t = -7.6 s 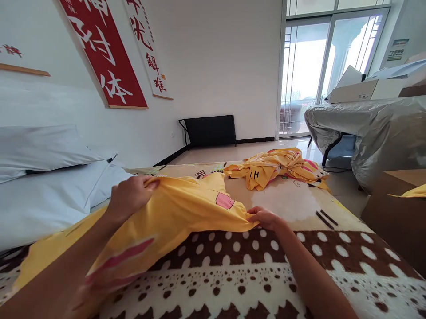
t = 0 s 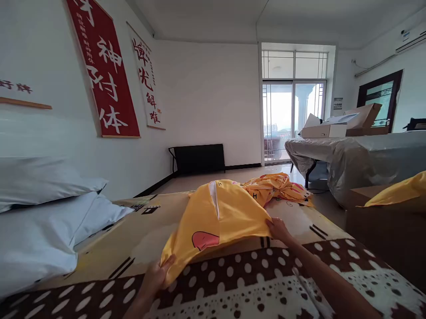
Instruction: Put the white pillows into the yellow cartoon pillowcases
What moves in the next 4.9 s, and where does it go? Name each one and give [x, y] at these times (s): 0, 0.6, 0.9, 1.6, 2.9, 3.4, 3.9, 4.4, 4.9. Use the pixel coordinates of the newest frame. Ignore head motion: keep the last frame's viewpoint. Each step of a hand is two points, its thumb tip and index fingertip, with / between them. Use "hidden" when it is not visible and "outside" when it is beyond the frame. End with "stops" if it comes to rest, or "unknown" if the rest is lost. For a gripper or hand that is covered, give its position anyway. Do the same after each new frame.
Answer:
yellow cartoon pillowcase with white pillow: [218, 220] [219, 230] [220, 232] [221, 232] [222, 235] [220, 226] [220, 215] [222, 217] [224, 220]
left hand: [177, 252]/[176, 263] [184, 269]/[183, 275] [180, 280]/[177, 288] [214, 269]/[214, 271] [179, 286]/[173, 290] [188, 240]/[186, 238] [225, 219]/[223, 216] [222, 222]/[220, 225] [217, 222]/[214, 225]

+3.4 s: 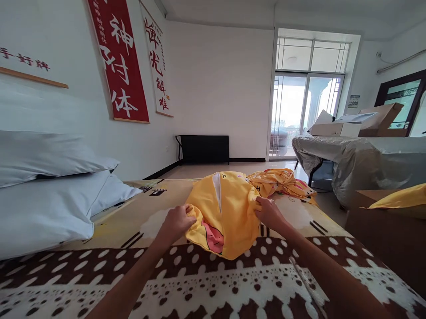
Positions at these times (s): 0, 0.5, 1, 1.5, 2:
yellow cartoon pillowcase with white pillow: [223, 211] [224, 202] [226, 204] [227, 207] [224, 199]
left hand: [192, 221]/[191, 219] [229, 205]/[226, 203] [225, 208]/[223, 211] [220, 208]/[217, 210] [233, 210]/[234, 212]
right hand: [257, 213]/[255, 212] [235, 209]/[234, 207] [246, 207]/[247, 207] [257, 207]/[258, 209] [239, 208]/[241, 211]

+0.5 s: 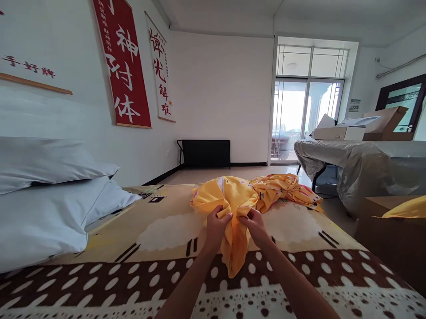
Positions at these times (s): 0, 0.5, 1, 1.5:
left hand: [233, 215]/[230, 212] [228, 218]/[226, 221] [223, 217]/[220, 219] [238, 220]/[238, 222]
right hand: [239, 219]/[239, 216] [251, 217]/[252, 216] [263, 216]/[263, 218] [244, 218]/[246, 222]

